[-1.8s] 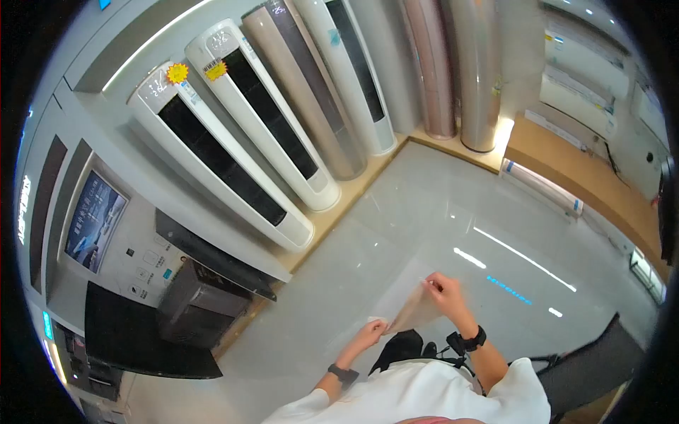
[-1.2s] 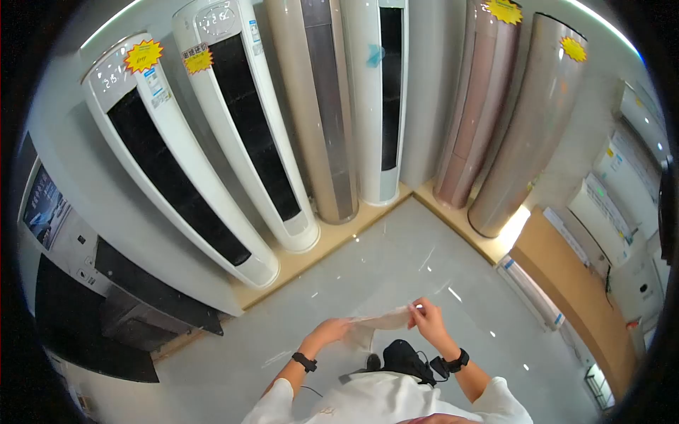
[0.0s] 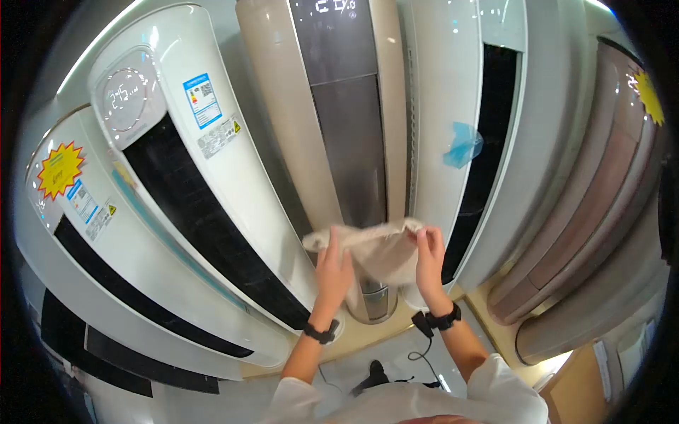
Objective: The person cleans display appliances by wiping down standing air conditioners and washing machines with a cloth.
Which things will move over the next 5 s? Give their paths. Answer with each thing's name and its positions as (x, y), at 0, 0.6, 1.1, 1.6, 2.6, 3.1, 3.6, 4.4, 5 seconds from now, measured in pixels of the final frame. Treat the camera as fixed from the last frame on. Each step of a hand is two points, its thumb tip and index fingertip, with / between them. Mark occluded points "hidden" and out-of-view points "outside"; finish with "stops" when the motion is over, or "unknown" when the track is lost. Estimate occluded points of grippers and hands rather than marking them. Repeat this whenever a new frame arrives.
beige cleaning cloth: (377, 250) (376, 220) (369, 198) (374, 179) (315, 174) (325, 212) (236, 231) (250, 229) (241, 216)
left hand: (347, 253)/(333, 228) (374, 240)/(369, 213) (361, 211)/(349, 187) (385, 190)/(375, 168) (310, 183)/(284, 167) (335, 223)/(303, 213) (256, 236)/(224, 229) (262, 232)/(246, 209) (267, 225)/(261, 206)
right hand: (421, 231)/(418, 232) (397, 207)/(395, 199) (392, 187)/(394, 168) (401, 168)/(405, 146) (324, 206)/(312, 191) (327, 230)/(314, 218) (254, 233)/(242, 210) (263, 217)/(273, 199) (239, 208)/(241, 186)

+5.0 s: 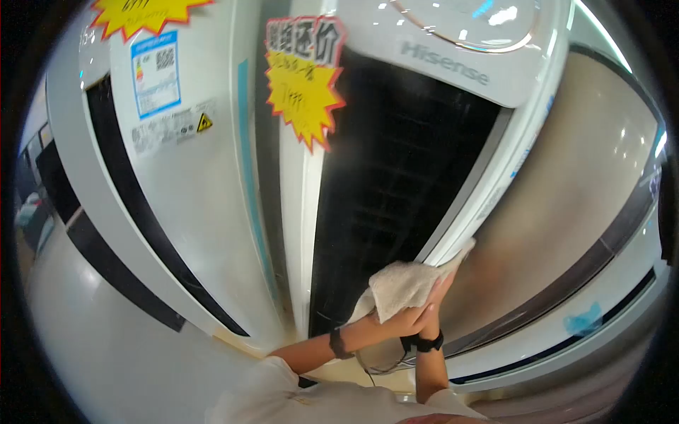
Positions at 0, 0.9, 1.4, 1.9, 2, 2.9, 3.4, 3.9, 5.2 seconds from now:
beige cleaning cloth: (408, 284) (318, 274) (311, 245) (307, 251) (300, 264) (294, 327) (251, 378) (156, 362) (73, 248)
left hand: (428, 310)/(439, 290) (337, 284)/(323, 242) (305, 248)/(281, 204) (300, 246)/(282, 210) (297, 261)/(278, 228) (296, 334)/(294, 313) (266, 407)/(248, 383) (167, 382)/(146, 359) (77, 260)/(71, 246)
right hand: (422, 282)/(442, 256) (358, 286)/(372, 258) (315, 283)/(318, 258) (292, 287)/(287, 262) (289, 294)/(283, 270) (297, 347)/(290, 332) (291, 397)/(292, 381) (168, 374)/(171, 356) (73, 255)/(87, 237)

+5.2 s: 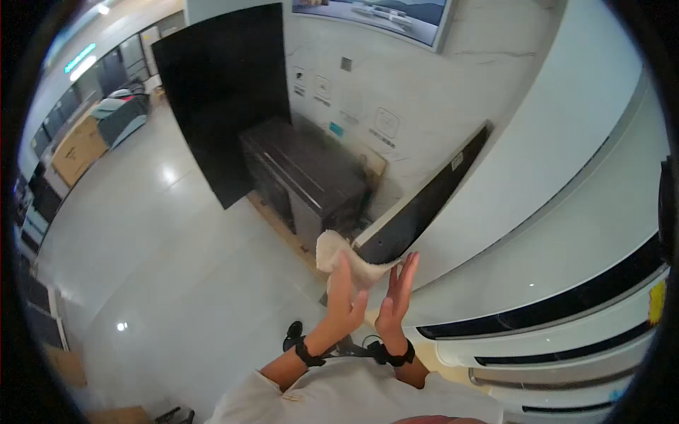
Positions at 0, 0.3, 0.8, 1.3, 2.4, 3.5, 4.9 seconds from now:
beige cleaning cloth: (355, 265) (340, 253) (338, 281) (351, 291) (488, 253) outside hidden
left hand: (363, 290)/(342, 256) (346, 287)/(342, 250) (331, 302)/(333, 266) (347, 323)/(358, 291) (482, 287)/(482, 247) outside unknown
right hand: (389, 298)/(415, 258) (379, 279)/(410, 258) (377, 296)/(382, 289) (399, 284)/(405, 275) (477, 248)/(490, 226) outside unknown

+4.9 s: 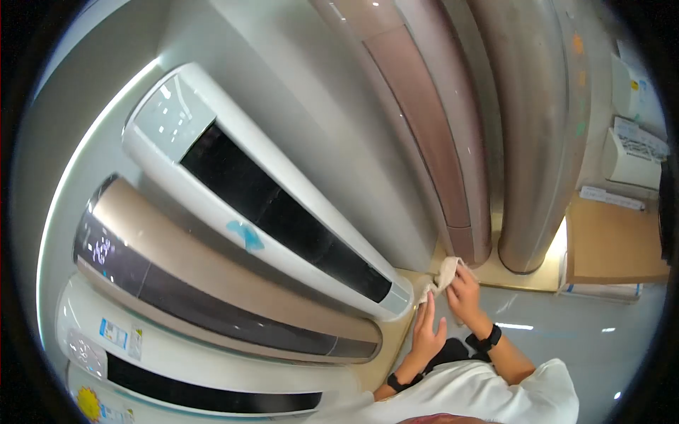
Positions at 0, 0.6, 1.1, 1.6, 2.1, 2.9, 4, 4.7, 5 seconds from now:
beige cleaning cloth: (441, 279) (436, 99) (445, 95) (390, 94) (397, 108) (396, 175) outside outside outside
left hand: (441, 318)/(427, 292) (442, 114)/(418, 91) (457, 109)/(439, 87) (383, 96)/(363, 86) (384, 109)/(365, 100) (399, 170)/(402, 170) outside outside outside
right hand: (448, 284)/(446, 275) (447, 102)/(448, 94) (463, 97)/(467, 88) (413, 113)/(404, 101) (420, 119)/(404, 109) (406, 167)/(400, 168) (360, 395)/(367, 396) outside unknown

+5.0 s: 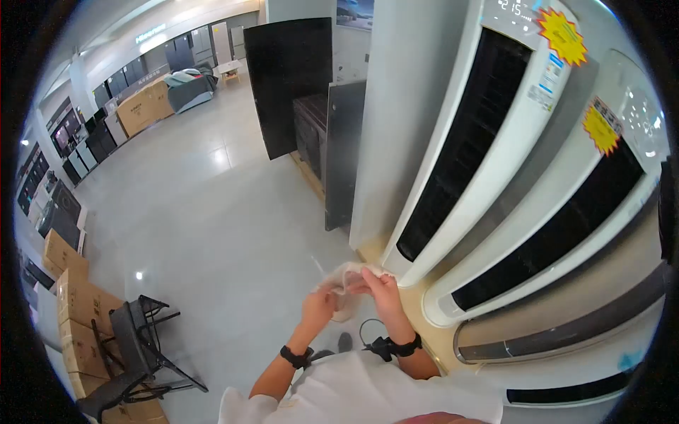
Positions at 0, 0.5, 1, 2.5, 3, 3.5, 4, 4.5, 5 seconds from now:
beige cleaning cloth: (348, 286) (306, 194) (312, 113) (310, 94) (261, 84) (244, 74) (240, 57) (240, 48) (235, 61)
left hand: (334, 294)/(333, 287) (281, 185)/(284, 182) (296, 103)/(298, 97) (295, 95)/(304, 88) (249, 90)/(252, 81) (232, 75)/(232, 69) (233, 58)/(231, 53) (234, 52)/(233, 47) (231, 60)/(233, 56)
right hand: (365, 271)/(353, 272) (332, 187)/(327, 189) (339, 109)/(340, 115) (307, 104)/(320, 103) (263, 90)/(271, 88) (261, 72)/(260, 73) (250, 54)/(251, 57) (243, 50)/(245, 47) (235, 67)/(238, 61)

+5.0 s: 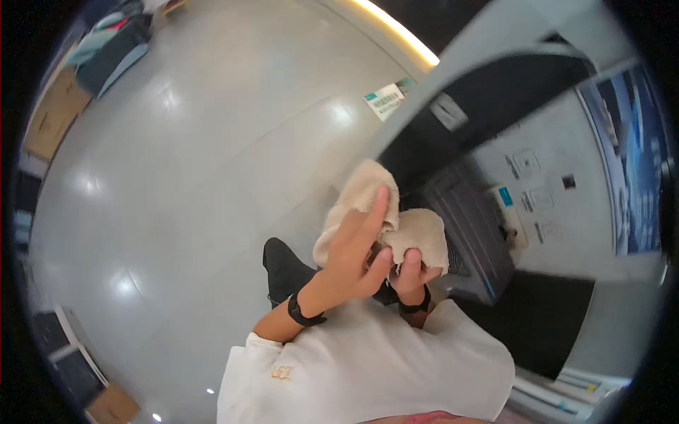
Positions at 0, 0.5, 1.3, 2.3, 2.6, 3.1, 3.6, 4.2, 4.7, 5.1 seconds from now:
beige cleaning cloth: (387, 220) (173, 157) (200, 386) outside outside outside outside hidden hidden hidden
left hand: (386, 251)/(381, 191) (149, 182)/(148, 157) (234, 405)/(223, 407) outside outside outside outside unknown
right hand: (392, 259)/(417, 236) (200, 157)/(202, 141) (171, 348)/(176, 344) outside outside outside outside unknown

